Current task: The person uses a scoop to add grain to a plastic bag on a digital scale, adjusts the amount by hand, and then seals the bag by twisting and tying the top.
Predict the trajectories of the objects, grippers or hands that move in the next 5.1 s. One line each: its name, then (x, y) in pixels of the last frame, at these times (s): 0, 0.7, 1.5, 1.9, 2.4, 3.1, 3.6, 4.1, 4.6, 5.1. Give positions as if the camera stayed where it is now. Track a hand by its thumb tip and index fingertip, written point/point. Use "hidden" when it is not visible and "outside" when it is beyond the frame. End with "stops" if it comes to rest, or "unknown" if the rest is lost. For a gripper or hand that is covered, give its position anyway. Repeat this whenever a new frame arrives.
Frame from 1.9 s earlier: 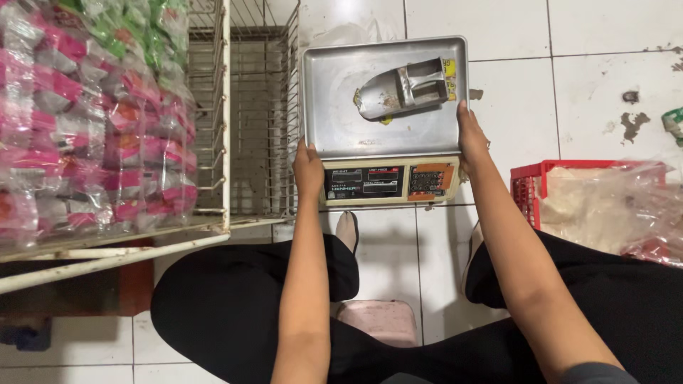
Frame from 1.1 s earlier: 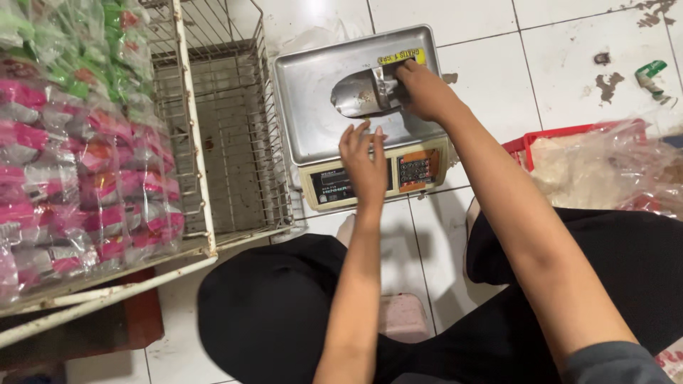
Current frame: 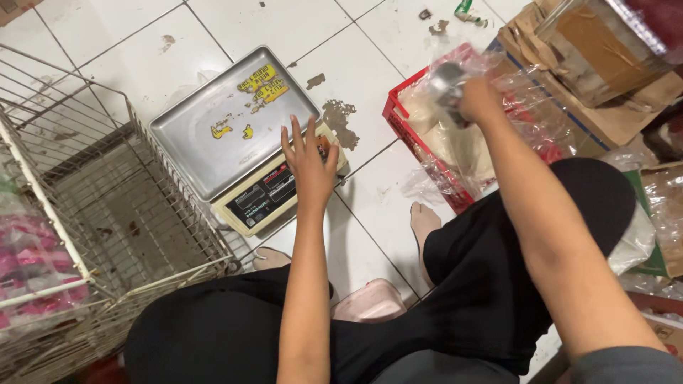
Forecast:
metal scoop: (451, 87) (460, 111) stops
left hand: (334, 146)/(311, 120) (280, 190)/(261, 156) (257, 195)/(236, 160) (287, 179)/(269, 148) (291, 181)/(269, 148) (286, 183)/(270, 149) (309, 209)/(302, 171) (312, 209)/(306, 173) (313, 211)/(310, 179) (316, 210)/(314, 181)
right hand: (449, 111)/(454, 101) (340, 192)/(315, 176) (342, 202)/(317, 199) (325, 213)/(308, 203) (332, 197)/(312, 183) (329, 199)/(308, 184) (329, 197)/(311, 182) (329, 197)/(313, 185) (333, 206)/(319, 194) (338, 215)/(324, 202)

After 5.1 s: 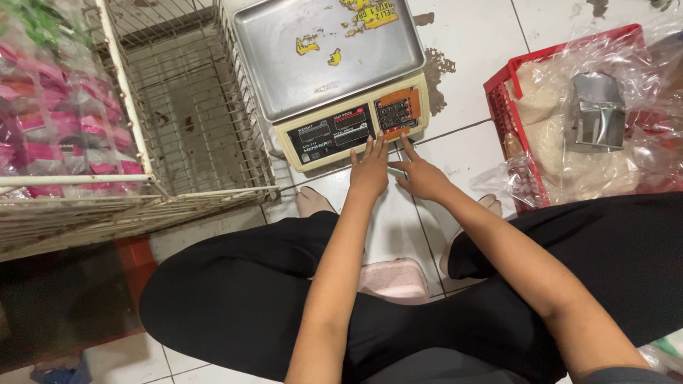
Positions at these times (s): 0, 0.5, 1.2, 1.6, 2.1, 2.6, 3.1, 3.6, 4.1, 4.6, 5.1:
left hand: (377, 171)/(385, 139) (382, 170)/(386, 142) (383, 175)/(388, 140) (381, 175)/(389, 141) (388, 181)/(391, 137) (384, 172)/(388, 141) (386, 171)/(390, 142) (382, 172)/(389, 145) (380, 169)/(388, 141) (388, 166)/(394, 130) (395, 152)/(404, 123)
right hand: (400, 184)/(389, 166) (396, 175)/(388, 156) (394, 180)/(391, 162) (394, 181)/(392, 161) (392, 184)/(387, 157) (394, 181)/(391, 151) (395, 179)/(392, 145) (398, 178)/(395, 148) (397, 181)/(394, 152) (394, 178)/(391, 145) (413, 157)/(417, 129)

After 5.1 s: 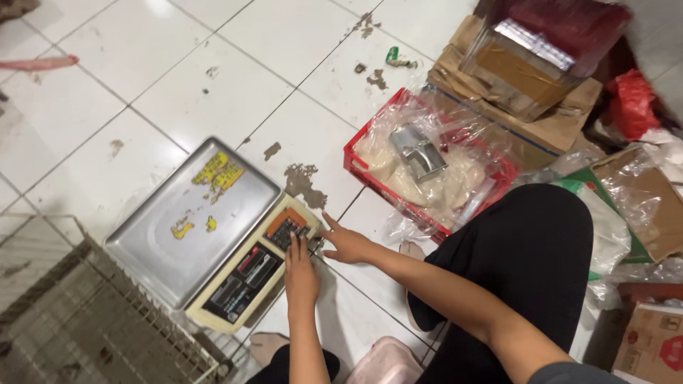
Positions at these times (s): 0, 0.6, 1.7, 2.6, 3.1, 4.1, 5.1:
left hand: (308, 260)/(302, 234) (307, 256)/(296, 228) (220, 291)/(183, 291) (262, 282)/(223, 257) (261, 278)/(224, 256) (261, 279)/(221, 259) (257, 278)/(218, 258)
right hand: (325, 255)/(316, 231) (332, 243)/(327, 222) (314, 223)/(316, 208) (312, 223)/(310, 208) (310, 223)/(308, 206) (306, 222)/(305, 206) (308, 228)/(302, 205)

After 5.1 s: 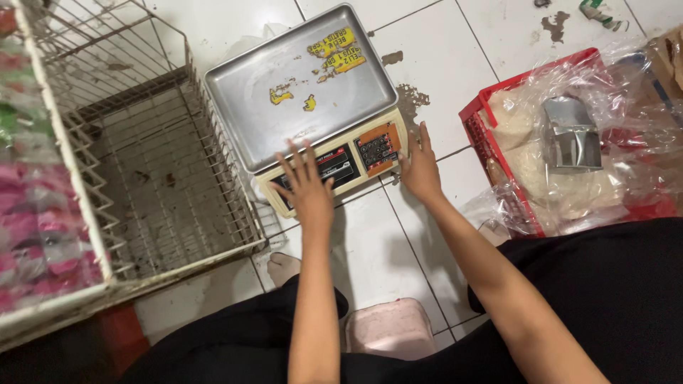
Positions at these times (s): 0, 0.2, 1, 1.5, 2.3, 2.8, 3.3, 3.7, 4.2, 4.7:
left hand: (332, 179)/(306, 142) (364, 198)/(355, 158) (373, 202)/(373, 177) (370, 202)/(369, 180) (204, 377)/outside outside outside outside outside outside
right hand: (401, 152)/(407, 124) (381, 189)/(378, 158) (391, 205)/(378, 169) (384, 201)/(378, 176) (212, 322)/(201, 288) outside outside outside/(165, 369) outside/(168, 371) outside

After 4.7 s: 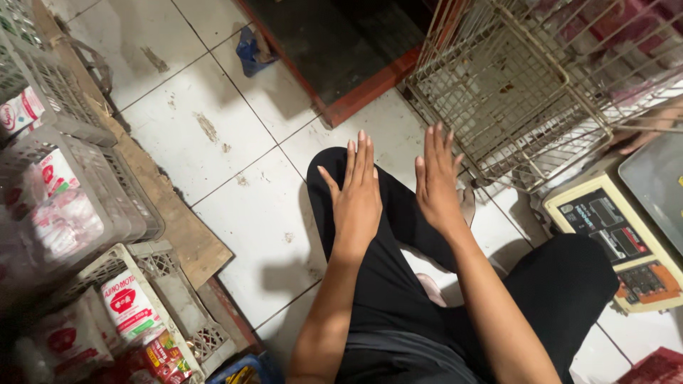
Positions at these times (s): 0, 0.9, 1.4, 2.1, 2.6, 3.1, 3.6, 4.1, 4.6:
left hand: (376, 174)/(367, 141) (397, 183)/(370, 142) (406, 188)/(375, 141) (411, 185)/(382, 138) (474, 209)/(463, 149) (588, 219)/(650, 194) (584, 193)/(670, 177) (572, 190)/(654, 175) (582, 189)/(664, 173)
right hand: (412, 161)/(428, 126) (396, 185)/(436, 132) (401, 189)/(439, 135) (406, 187)/(443, 133) (452, 184)/(480, 150) outside (676, 302)/outside (675, 304)/outside (667, 311)/outside

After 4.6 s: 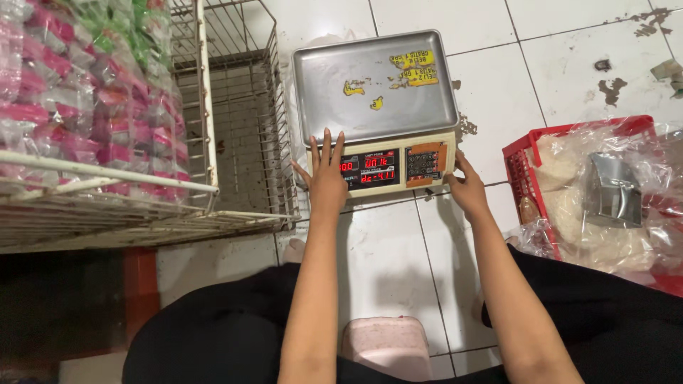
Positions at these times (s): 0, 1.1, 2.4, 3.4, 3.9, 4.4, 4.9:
left hand: (330, 181)/(341, 133) (306, 141)/(298, 133) (361, 189)/(345, 156) (391, 203)/(388, 166) (400, 220)/(400, 180) stops
right hand: (447, 175)/(455, 150) (454, 121)/(443, 127) (430, 182)/(443, 148) (428, 186)/(441, 147) (433, 190)/(457, 157) (433, 186)/(454, 154) (437, 188)/(460, 154)

